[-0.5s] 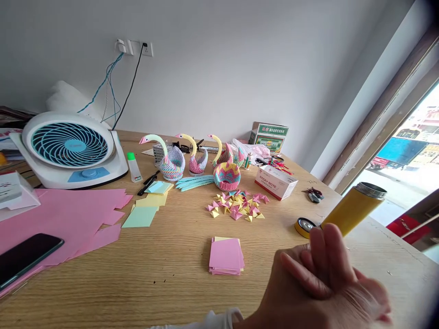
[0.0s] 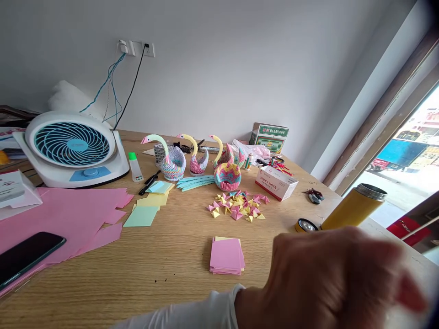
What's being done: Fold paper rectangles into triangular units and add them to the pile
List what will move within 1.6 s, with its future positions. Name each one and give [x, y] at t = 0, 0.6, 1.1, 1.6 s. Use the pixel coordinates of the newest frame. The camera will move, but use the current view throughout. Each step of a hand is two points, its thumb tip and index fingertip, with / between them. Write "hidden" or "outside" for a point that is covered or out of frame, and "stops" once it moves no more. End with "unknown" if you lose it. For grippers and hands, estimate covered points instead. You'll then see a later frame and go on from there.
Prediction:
left hand: [394, 253]/[431, 317] [215, 266]/[233, 239] [196, 245]/[203, 228] [195, 243]/[199, 229]

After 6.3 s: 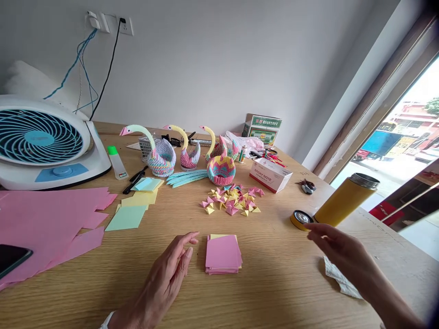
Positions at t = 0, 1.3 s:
left hand: [190, 255]/[198, 237] [191, 245]/[194, 235]
right hand: [312, 235]/[306, 227] [300, 224]/[303, 213]

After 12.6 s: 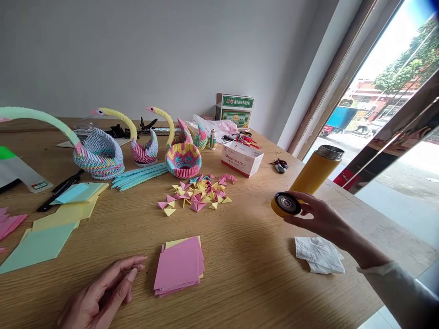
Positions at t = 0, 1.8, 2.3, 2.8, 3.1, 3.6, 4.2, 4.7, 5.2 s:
left hand: [136, 276]/[141, 260] [159, 183]/[164, 169] [174, 177]/[178, 168] [175, 175]/[178, 173] stops

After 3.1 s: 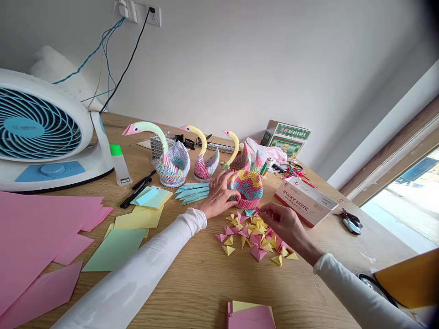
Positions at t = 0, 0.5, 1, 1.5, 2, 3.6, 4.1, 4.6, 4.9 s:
left hand: [239, 202]/[240, 199] [236, 205]/[242, 195] [237, 204]/[239, 198] [237, 204]/[238, 198] [237, 204]/[239, 197] [221, 230]/[232, 218] outside/[246, 327] [197, 316]/[221, 294] [195, 311]/[218, 292]
right hand: [260, 213]/[259, 217] [241, 199]/[243, 196] [241, 199]/[239, 199] stops

